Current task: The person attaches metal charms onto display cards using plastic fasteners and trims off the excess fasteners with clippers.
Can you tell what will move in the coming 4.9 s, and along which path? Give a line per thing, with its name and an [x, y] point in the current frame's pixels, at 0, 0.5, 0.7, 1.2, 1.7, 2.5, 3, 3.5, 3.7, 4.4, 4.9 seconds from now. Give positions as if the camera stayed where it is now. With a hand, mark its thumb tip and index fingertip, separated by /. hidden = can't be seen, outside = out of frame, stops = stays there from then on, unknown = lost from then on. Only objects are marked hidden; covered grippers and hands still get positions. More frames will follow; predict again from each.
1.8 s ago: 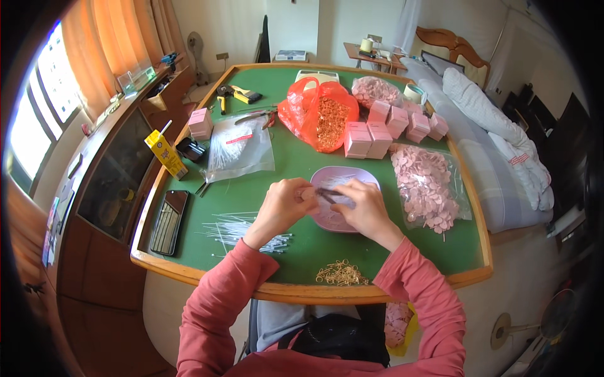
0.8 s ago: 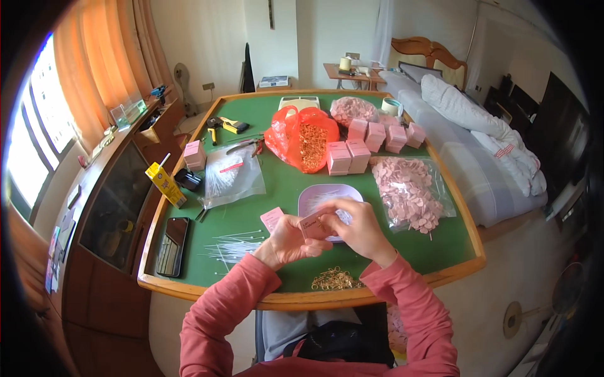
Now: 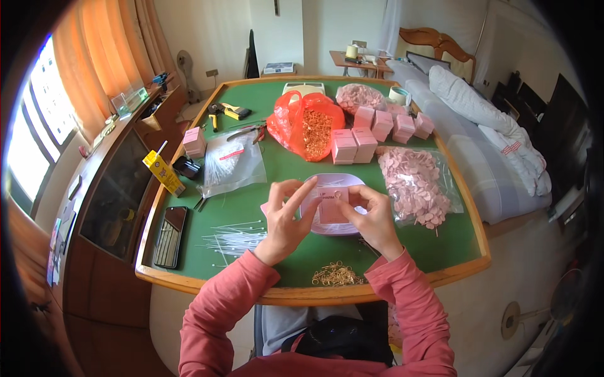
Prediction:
pink display card with gold charm: [333, 206] [329, 219] [333, 211] [341, 199] [336, 197] [331, 197] [342, 212] [430, 314] hidden hidden hidden
left hand: [316, 202]/[316, 183] [319, 207]/[327, 201] [315, 202]/[319, 197] [315, 195]/[315, 190] [333, 201]/[333, 193] [328, 199]/[329, 193] [336, 209]/[337, 203] [312, 197]/[316, 194] [313, 200]/[317, 199] [277, 219]/[264, 196] [283, 223]/[267, 196]
right hand: [340, 203]/[340, 196] [335, 211]/[332, 205] [339, 205]/[337, 200] [350, 198]/[346, 189] [343, 203]/[351, 196] [340, 206]/[340, 198] [355, 204]/[357, 193] [436, 312]/[436, 312] [410, 346]/[406, 348] [402, 248]/[404, 246] [332, 204]/[330, 198]

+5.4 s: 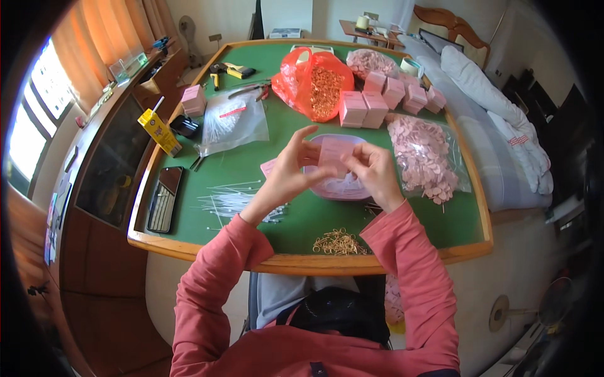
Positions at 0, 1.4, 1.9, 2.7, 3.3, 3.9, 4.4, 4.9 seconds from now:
pink display card: [335, 156] [328, 157] [336, 172] [337, 167] [341, 170] [343, 173] [341, 168] [342, 168]
white plastic fastener: hidden hidden [347, 170] [362, 151] [371, 165] [354, 163] [354, 161] [349, 160]
left hand: [333, 167]/[327, 139] [324, 159]/[324, 148] [328, 171]/[334, 172] [333, 172]/[334, 172] [340, 179]/[340, 161] [342, 181]/[345, 165] [338, 176]/[341, 157] [339, 177]/[345, 156]
right hand: [342, 158]/[343, 161] [290, 215]/[288, 210] [381, 171]/[376, 164] [346, 165]/[344, 165] [351, 162]/[354, 161] [350, 166]/[349, 159] [352, 159]/[354, 154] [351, 162]/[351, 152]

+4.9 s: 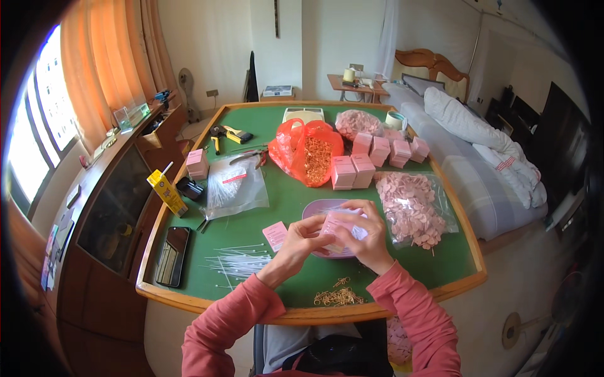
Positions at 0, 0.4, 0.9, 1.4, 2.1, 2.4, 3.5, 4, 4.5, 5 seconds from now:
pink display card: [334, 230] [333, 231] [330, 229] [311, 226] [309, 213] [312, 216] [312, 217] [313, 218] [316, 224] [327, 237]
white plastic fastener: [340, 222] [340, 233] [341, 247] [335, 246] [329, 232] [332, 236] [330, 224] [333, 225] [334, 234] [339, 229]
gold metal charm: hidden hidden hidden [343, 280] [343, 280] [340, 281] [337, 229] [336, 225] [335, 233] [334, 239]
left hand: [332, 238]/[337, 218] [328, 236]/[338, 221] [325, 231]/[335, 216] [319, 230]/[318, 207] [312, 218]/[316, 210] [315, 220]/[318, 213] [314, 224]/[316, 217] [314, 222]/[317, 218] [313, 222]/[318, 222] [326, 233]/[330, 234]
right hand: [342, 224]/[341, 215] [345, 230]/[339, 222] [337, 244]/[334, 244] [336, 250]/[331, 247] [359, 272]/[357, 270] [352, 277]/[351, 274] [339, 227]/[353, 212] [339, 219]/[351, 205] [344, 221]/[336, 241] [343, 226]/[345, 227]

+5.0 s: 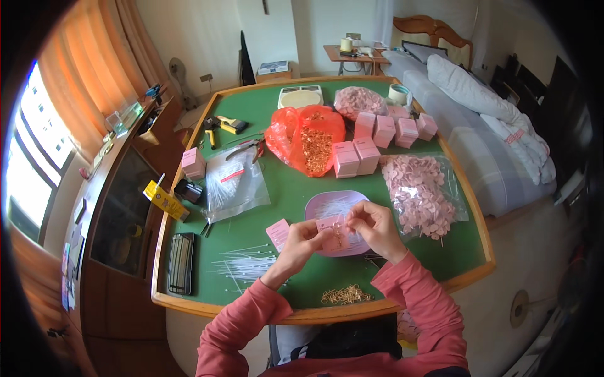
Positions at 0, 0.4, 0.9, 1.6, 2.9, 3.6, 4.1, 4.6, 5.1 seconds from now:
pink display card: [331, 233] [333, 233] [329, 232] [331, 233] [334, 230] [335, 219] [343, 223] [345, 221] [340, 212]
white plastic fastener: [343, 225] [343, 224] [341, 225] hidden hidden hidden hidden hidden [361, 211]
gold metal charm: [338, 237] [337, 234] [335, 233] [334, 229] [339, 229] [336, 220] hidden hidden hidden
left hand: [330, 230]/[335, 229] [330, 227]/[336, 225] [330, 226]/[335, 224] [332, 229]/[335, 227] [329, 228]/[335, 216] [328, 217]/[332, 201] [342, 227]/[342, 212] [341, 223]/[341, 212] [337, 223]/[337, 209]
right hand: [347, 222]/[349, 223] [346, 221]/[349, 222] [342, 226]/[345, 225] [342, 226]/[344, 223] [339, 225]/[331, 217] [341, 215]/[333, 209] [349, 218]/[350, 220] [352, 214]/[352, 218] [348, 214]/[348, 213]

